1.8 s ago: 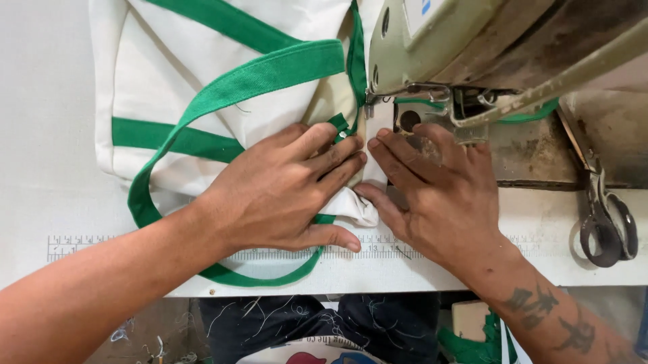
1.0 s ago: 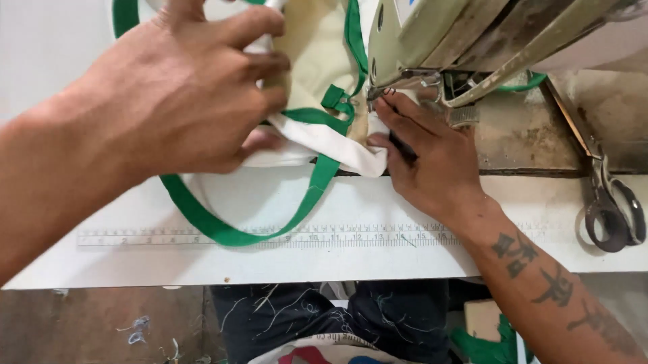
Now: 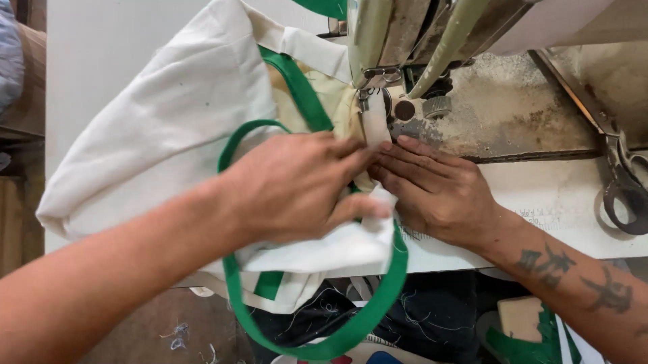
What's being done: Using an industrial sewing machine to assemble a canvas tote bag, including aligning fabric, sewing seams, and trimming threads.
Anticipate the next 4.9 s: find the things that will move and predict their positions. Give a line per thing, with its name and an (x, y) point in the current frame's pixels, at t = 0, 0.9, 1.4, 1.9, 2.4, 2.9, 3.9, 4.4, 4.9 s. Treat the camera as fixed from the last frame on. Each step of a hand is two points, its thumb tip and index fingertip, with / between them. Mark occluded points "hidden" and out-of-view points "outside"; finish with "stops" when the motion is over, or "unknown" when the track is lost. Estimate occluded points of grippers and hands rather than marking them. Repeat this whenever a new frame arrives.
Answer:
white canvas tote bag with green straps: (218, 142) (256, 161) (233, 159) (219, 145) (211, 132) (208, 117) (195, 99) (147, 163) (119, 240)
left hand: (394, 222)/(382, 158) (229, 294)/(180, 155) (97, 287)/(64, 209) (357, 193)/(375, 147) (352, 183)/(367, 141) (346, 162)/(362, 122) (337, 149)/(357, 110) (263, 240)/(289, 202) (255, 199)/(251, 167)
right hand: (388, 201)/(375, 169) (403, 141)/(398, 113) (381, 186)/(365, 177) (374, 194)/(372, 180) (379, 178)/(367, 156) (375, 159)/(365, 145) unknown

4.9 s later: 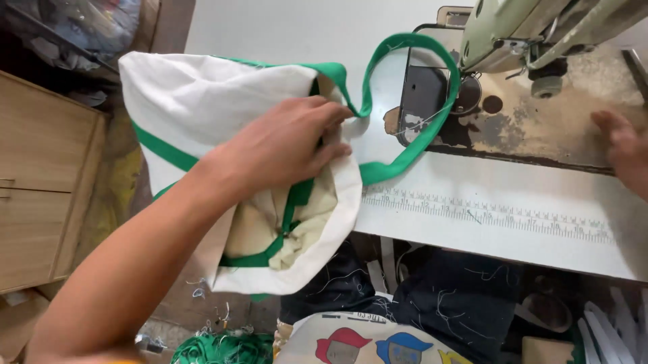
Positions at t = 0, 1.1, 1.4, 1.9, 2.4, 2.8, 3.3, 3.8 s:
white canvas tote bag with green straps: (238, 157) (246, 179) (246, 179) (246, 179) (246, 179) (246, 179) (204, 115) (229, 37)
large metal scissors: (638, 76) (424, 235) (431, 259) (429, 225) (488, 246) outside outside outside
left hand: (348, 152)/(347, 127) (376, 91)/(356, 112) (382, 92)/(363, 118) (404, 60)/(379, 92) (405, 253)/(404, 261) (429, 294)/(431, 282) (319, 110)/(288, 51) (349, 4)/outside
right hand: (601, 102)/(598, 107) (348, 156)/(364, 190) (353, 180)/(372, 222) (354, 139)/(374, 178) (479, 258)/(475, 260) (612, 128)/(617, 102) (475, 101)/(474, 106) (471, 139)/(483, 145)

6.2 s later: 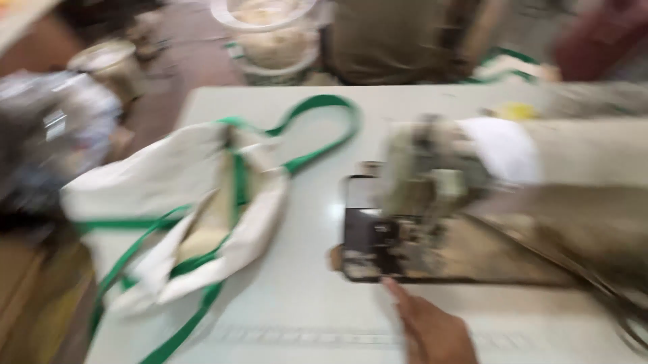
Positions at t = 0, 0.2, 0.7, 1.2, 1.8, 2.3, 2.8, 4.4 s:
small round metal bobbin: hidden hidden hidden (387, 287) (394, 300) outside outside outside
right hand: (408, 324)/(394, 287) (401, 319)/(382, 284) outside outside (462, 338)/(440, 317) outside outside unknown

